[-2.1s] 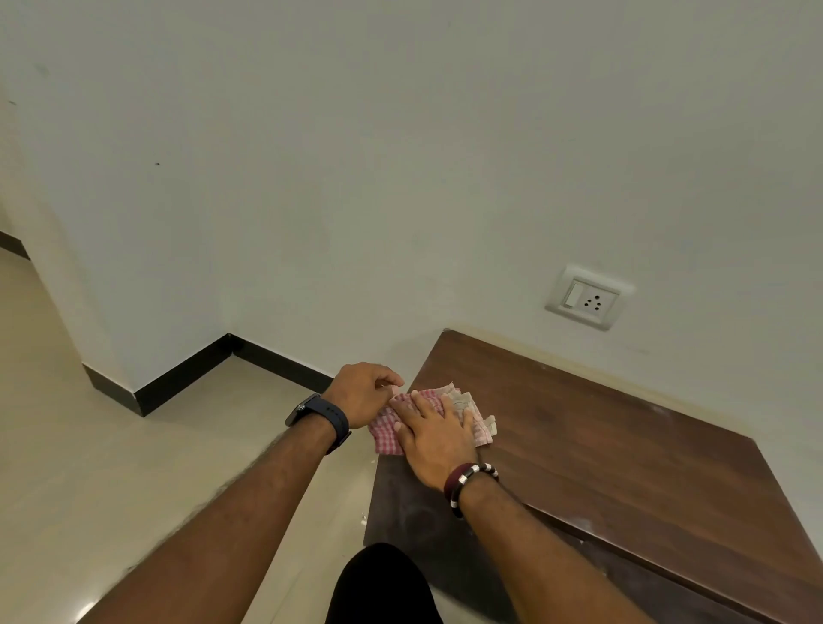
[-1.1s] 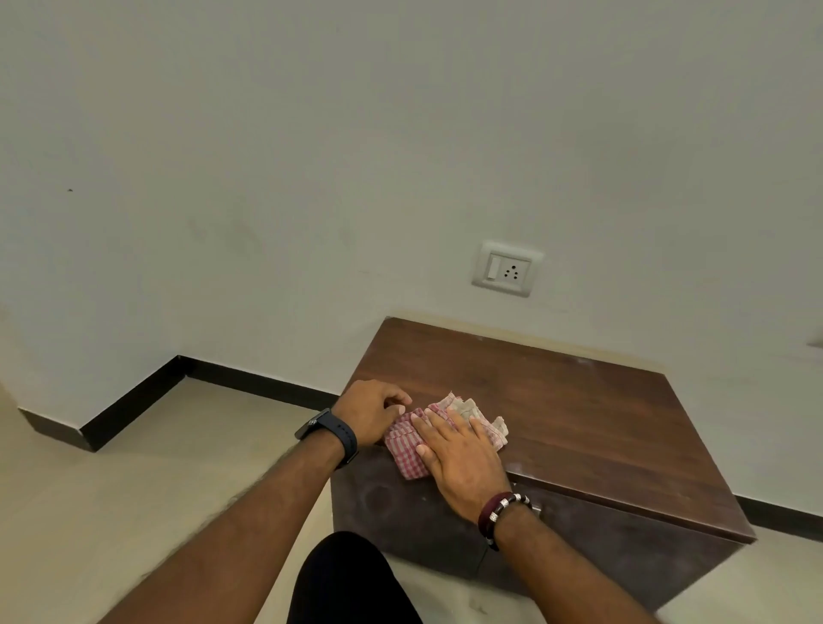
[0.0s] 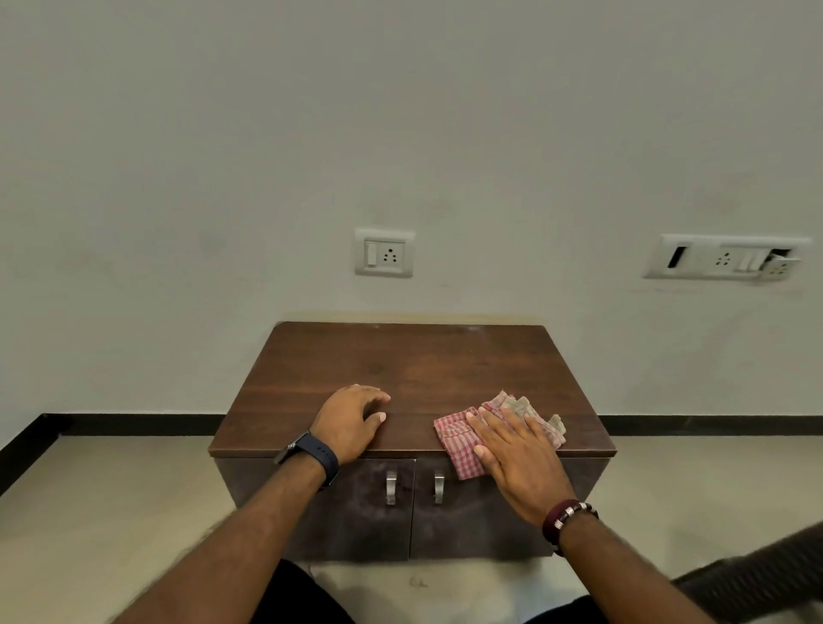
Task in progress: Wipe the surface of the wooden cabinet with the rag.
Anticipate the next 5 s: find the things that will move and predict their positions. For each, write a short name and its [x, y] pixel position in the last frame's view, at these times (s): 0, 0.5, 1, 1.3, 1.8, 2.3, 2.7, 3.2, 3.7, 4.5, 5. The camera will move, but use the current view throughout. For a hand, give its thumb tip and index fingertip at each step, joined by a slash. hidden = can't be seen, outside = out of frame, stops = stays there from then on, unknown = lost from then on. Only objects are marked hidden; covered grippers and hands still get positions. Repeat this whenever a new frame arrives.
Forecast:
red and white checkered rag: [496, 432] [563, 431] [555, 404] [543, 382] [525, 347] [519, 337] [459, 337] [396, 338] [350, 337] [294, 332] [275, 344]
left hand: [383, 408]/[389, 391] [429, 408]/[428, 395] [429, 395]/[427, 380] [423, 391]/[421, 377] [410, 372]/[405, 356] [406, 365]/[401, 347] [373, 351]/[366, 333] [320, 343]/[314, 329] [287, 348]/[281, 335] [236, 359]/[230, 349] [238, 360]/[233, 347]
right hand: [481, 444]/[472, 410] [546, 437]/[538, 407] [541, 402]/[548, 377] [531, 380]/[537, 358] [515, 345]/[520, 330] [496, 334]/[507, 321] [434, 336]/[444, 321] [370, 339]/[382, 321] [325, 338]/[338, 320] [250, 355]/[262, 340] [242, 368]/[237, 374]

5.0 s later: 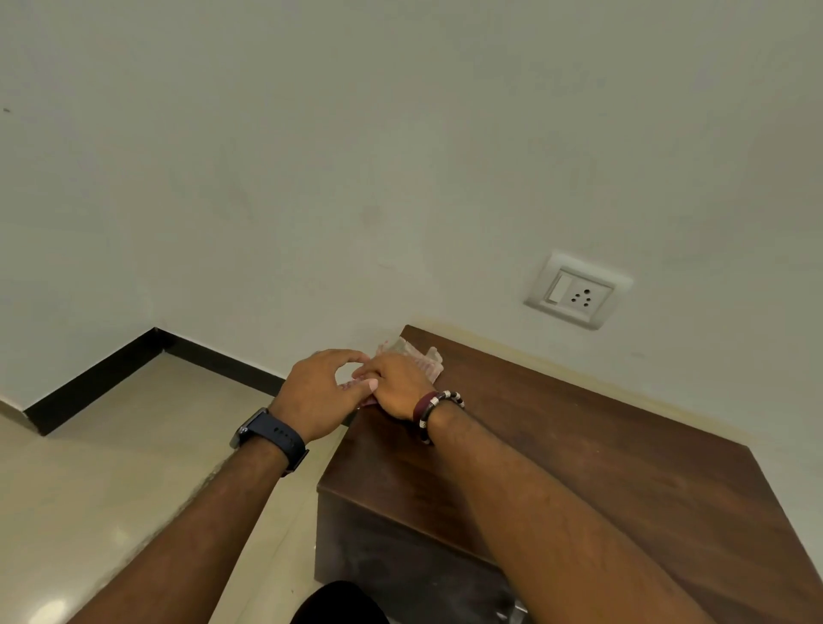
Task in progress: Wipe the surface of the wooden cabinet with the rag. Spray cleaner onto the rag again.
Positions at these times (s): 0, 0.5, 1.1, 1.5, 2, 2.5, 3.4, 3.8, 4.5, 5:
red and white checkered rag: [409, 362] [419, 436] [600, 478] [734, 508] outside outside hidden hidden hidden outside
left hand: [373, 378]/[368, 356] [401, 397]/[409, 389] [580, 439]/[575, 417] [789, 498]/[717, 451] outside outside unknown
right hand: [367, 379]/[357, 381] [426, 427]/[404, 411] [663, 424]/[591, 418] [773, 451]/[715, 434] outside outside unknown

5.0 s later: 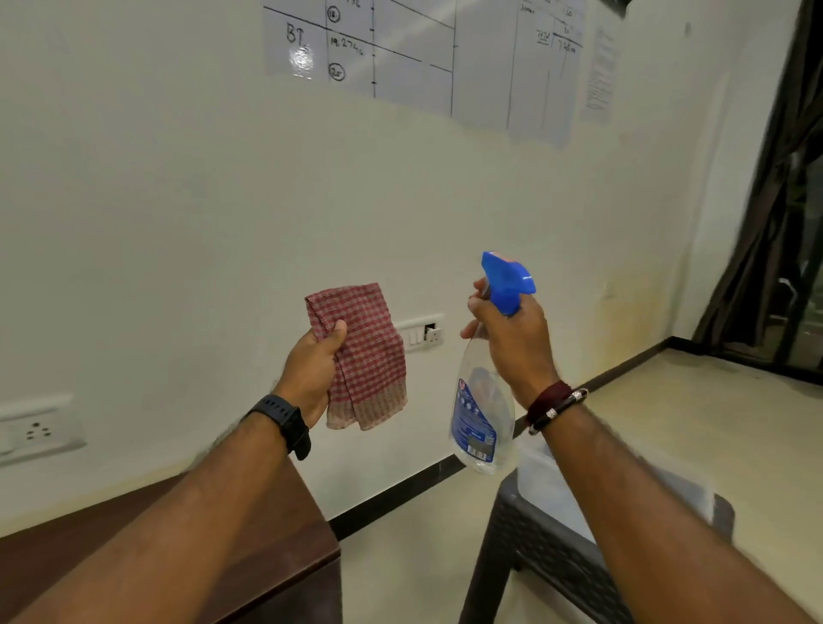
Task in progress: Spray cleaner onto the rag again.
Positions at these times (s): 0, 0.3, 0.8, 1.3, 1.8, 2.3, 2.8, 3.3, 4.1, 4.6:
red and white checkered rag: [360, 355] [259, 365] [77, 385] outside outside outside outside [61, 388] [320, 389] [424, 394]
clear spray bottle with blue nozzle: [490, 374] [367, 408] [190, 459] [73, 478] [119, 475] [150, 522] [121, 485] [191, 453] [458, 394] [607, 382]
left hand: [341, 323]/[357, 321] [232, 330]/[254, 328] [36, 345]/[77, 343] outside outside outside outside [6, 347]/[51, 344] [298, 351]/[316, 355] [406, 355]/[421, 357]
right hand: [473, 301]/[475, 292] [339, 333]/[343, 312] [128, 375]/[130, 373] outside [40, 397]/[37, 403] [65, 459]/[55, 460] [48, 409]/[44, 415] [159, 363]/[156, 352] [437, 315]/[432, 313] [589, 296]/[582, 294]

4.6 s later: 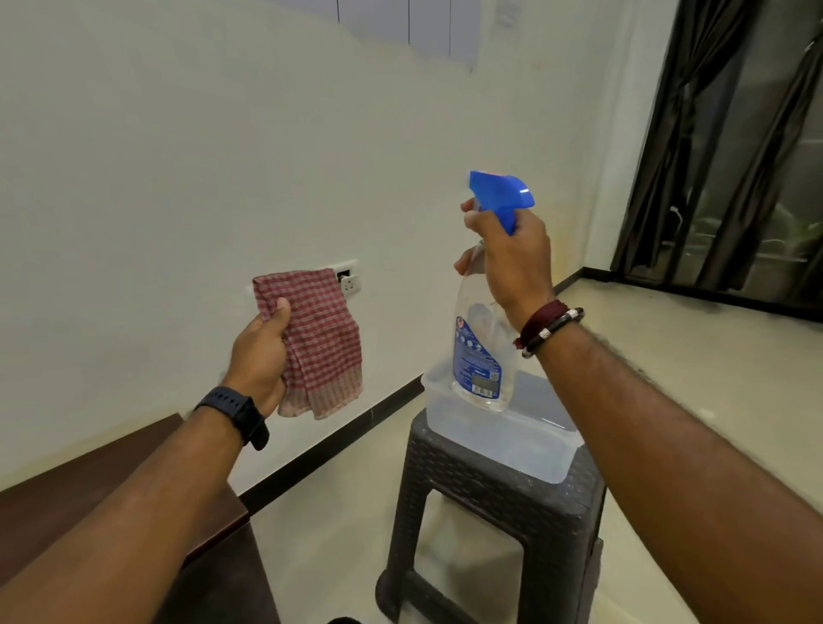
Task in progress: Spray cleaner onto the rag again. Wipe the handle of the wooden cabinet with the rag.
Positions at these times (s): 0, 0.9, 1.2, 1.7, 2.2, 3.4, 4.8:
red and white checkered rag: [312, 342] [353, 369] [351, 367] [305, 375] [136, 402] outside outside
clear spray bottle with blue nozzle: [489, 306] [535, 361] [540, 377] [540, 377] [540, 377] hidden hidden
left hand: [284, 301]/[306, 303] [329, 326]/[349, 328] [325, 322]/[346, 324] [274, 328]/[300, 326] [77, 355]/[121, 346] outside outside
right hand: [472, 217]/[466, 216] [519, 293]/[528, 283] [544, 266]/[544, 249] [421, 277]/[412, 277] [163, 364]/[176, 344] [12, 567]/outside outside

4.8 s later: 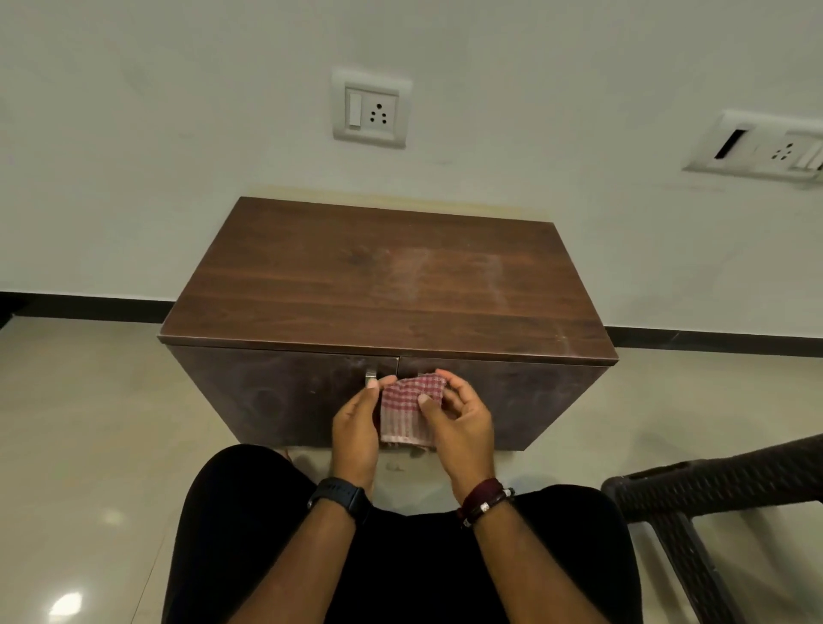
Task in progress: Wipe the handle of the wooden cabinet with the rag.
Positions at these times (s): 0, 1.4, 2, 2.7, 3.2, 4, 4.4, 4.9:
red and white checkered rag: [410, 409] [421, 398] [421, 410] [408, 413] [409, 420] [360, 387] [370, 399] [369, 411]
left hand: [378, 385]/[396, 381] [412, 392]/[412, 382] [411, 407]/[411, 400] [405, 397]/[403, 394] [405, 404]/[405, 398] [349, 381]/[351, 381] [361, 392]/[361, 390] [362, 403]/[362, 400]
right hand: [424, 395]/[433, 374] [418, 398]/[430, 387] [417, 412]/[428, 398] [404, 408]/[402, 405] [418, 405]/[416, 404] [367, 381]/[363, 368] [372, 398]/[371, 383] [373, 406]/[373, 400]

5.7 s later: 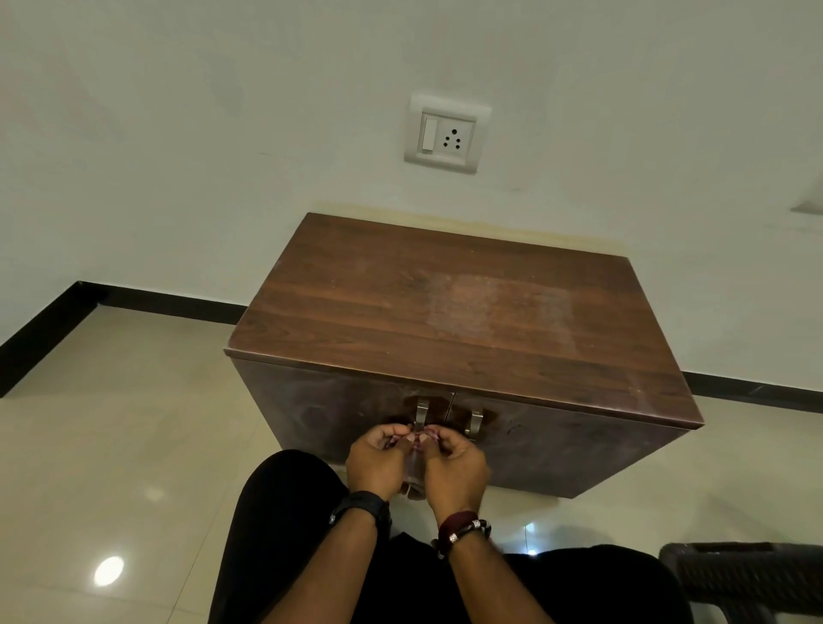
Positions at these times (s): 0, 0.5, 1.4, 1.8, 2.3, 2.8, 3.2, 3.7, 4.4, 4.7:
red and white checkered rag: [415, 450] [409, 458] [408, 426] [420, 424] [418, 431] [421, 456] [487, 448] [475, 418] [473, 428] [466, 441]
left hand: [413, 439]/[413, 434] [393, 434]/[391, 423] [421, 448]/[405, 419] [427, 429]/[411, 405] [411, 434]/[409, 420] [420, 454]/[419, 443] [469, 442]/[466, 435] [460, 424]/[452, 421] [472, 439]/[465, 425] [467, 444]/[461, 430]
right hand: [425, 435]/[425, 428] [440, 458]/[439, 434] [420, 418]/[431, 417] [427, 431]/[429, 422] [425, 447]/[426, 421] [436, 453]/[431, 454] [491, 461]/[496, 450] [474, 440]/[478, 413] [481, 436]/[477, 423] [481, 448]/[476, 430]

